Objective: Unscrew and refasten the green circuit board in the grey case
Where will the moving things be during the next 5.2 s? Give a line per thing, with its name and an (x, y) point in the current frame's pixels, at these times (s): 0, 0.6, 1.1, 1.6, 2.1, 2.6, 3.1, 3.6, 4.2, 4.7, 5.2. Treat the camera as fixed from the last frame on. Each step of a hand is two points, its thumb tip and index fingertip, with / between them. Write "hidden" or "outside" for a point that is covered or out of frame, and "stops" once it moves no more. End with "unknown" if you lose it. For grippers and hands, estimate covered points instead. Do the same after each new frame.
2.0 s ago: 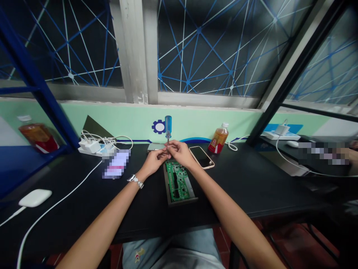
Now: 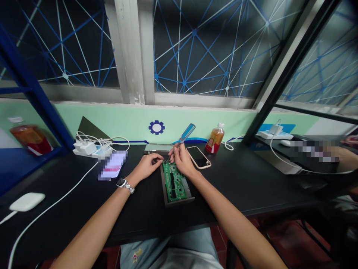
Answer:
blue-handled screwdriver: (181, 140) (168, 137) (169, 137) (193, 144) (193, 146) stops
left hand: (162, 161)/(165, 161) (166, 158)/(168, 157) (167, 158)/(168, 156) (165, 163)/(165, 160) (165, 160)/(165, 160) (164, 159)/(164, 160) (161, 159)/(161, 158) (161, 156)/(162, 156) (141, 167)/(141, 168) (142, 171)/(142, 167) (137, 171)/(140, 171)
right hand: (174, 149)/(174, 150) (165, 151)/(163, 147) (167, 150)/(164, 149) (185, 146)/(187, 147) (185, 147)/(187, 148) (184, 147)/(187, 148) (184, 146)/(187, 148) stops

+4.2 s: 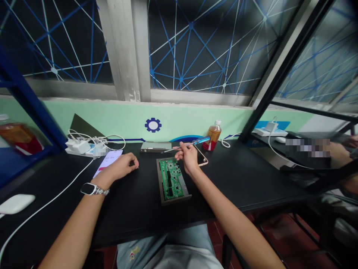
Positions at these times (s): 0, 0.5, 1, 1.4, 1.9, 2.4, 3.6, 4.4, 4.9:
blue-handled screwdriver: (188, 146) (187, 145) (187, 144) (190, 152) (194, 152) hidden (170, 135) (170, 137) (168, 137)
left hand: (137, 166)/(138, 166) (138, 169)/(139, 165) (133, 169)/(137, 169) (151, 173)/(156, 163) (173, 192)/(175, 173) (175, 159)/(176, 156) (169, 157)/(171, 157) (169, 157)/(169, 159) (168, 158)/(168, 159)
right hand: (181, 142)/(184, 146) (179, 143)/(182, 147) (178, 142)/(182, 145) (184, 149)/(187, 154) (189, 149)/(191, 154) unknown

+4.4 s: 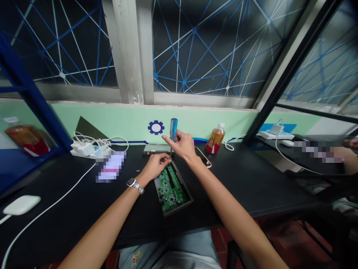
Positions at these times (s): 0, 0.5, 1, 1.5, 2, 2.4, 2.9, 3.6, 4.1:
left hand: (172, 160)/(172, 162) (171, 161)/(171, 162) (166, 164)/(170, 163) (172, 158)/(174, 158) (173, 159)/(173, 159) (175, 159)/(171, 161) (175, 160)/(176, 159) (171, 159)/(171, 163) (171, 159)/(172, 159)
right hand: (165, 137)/(176, 142) (164, 139)/(169, 142) (163, 140)/(168, 141) (166, 139)/(168, 141) (169, 140)/(171, 142) (168, 147)/(169, 150) (169, 146)/(165, 148) (165, 151)/(165, 152) (168, 149)/(169, 150)

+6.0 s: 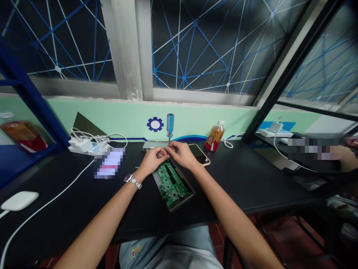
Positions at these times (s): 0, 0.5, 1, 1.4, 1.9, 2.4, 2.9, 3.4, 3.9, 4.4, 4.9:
blue-handled screwdriver: (169, 135) (196, 144) (195, 147) (196, 147) (190, 152) (200, 148) (197, 148) (195, 147) (194, 148) (189, 141) (165, 135)
small silver screw: hidden hidden hidden (166, 159) (163, 155) (155, 150) hidden hidden hidden hidden hidden
left hand: (170, 157)/(168, 156) (166, 165)/(167, 163) (166, 162)/(166, 163) (165, 161)/(165, 162) (162, 158)/(163, 158) (153, 155)/(154, 156) (138, 167)/(139, 166) (145, 170)/(141, 166) (137, 169)/(140, 169) (160, 163)/(162, 164) (162, 161)/(165, 161)
right hand: (168, 149)/(170, 152) (185, 147)/(190, 148) (183, 150)/(189, 150) (185, 149)/(190, 149) (181, 150)/(184, 152) (189, 145)/(191, 149) (185, 148)/(189, 149) (182, 150)/(187, 150) (181, 151)/(186, 151) (177, 148)/(179, 150) (160, 147)/(163, 151)

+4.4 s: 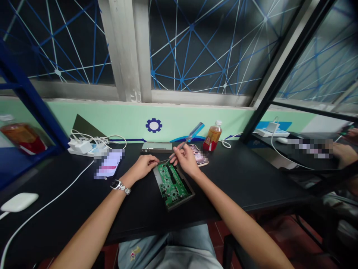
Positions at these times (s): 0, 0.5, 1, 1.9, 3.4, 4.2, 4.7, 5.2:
blue-handled screwdriver: (186, 141) (163, 135) (163, 136) (161, 137) (162, 137) (163, 137) (162, 136) (160, 139)
left hand: (158, 163)/(160, 165) (161, 161)/(163, 161) (161, 163)/(163, 163) (162, 161)/(164, 162) (164, 157)/(167, 154) (165, 157)/(165, 156) (166, 157)/(161, 158) (166, 156)/(164, 156)
right hand: (175, 149)/(177, 150) (158, 148)/(161, 151) (158, 149)/(161, 152) (155, 141)/(162, 142) (159, 138)/(155, 140) (159, 141)/(163, 141) (159, 146)/(163, 147) (158, 149)/(157, 149)

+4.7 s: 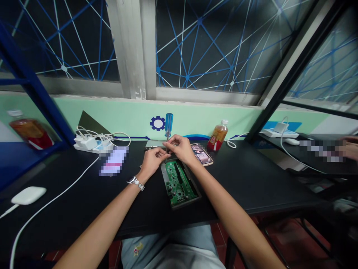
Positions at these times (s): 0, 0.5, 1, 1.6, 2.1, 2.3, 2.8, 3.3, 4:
right hand: (165, 144)/(168, 145) (163, 147)/(163, 148) (166, 145)/(169, 144) (166, 147)/(168, 146) (163, 150)/(160, 148) (166, 147)/(167, 147) (164, 148)/(162, 148) (166, 147)/(168, 147) (168, 146)/(167, 148)

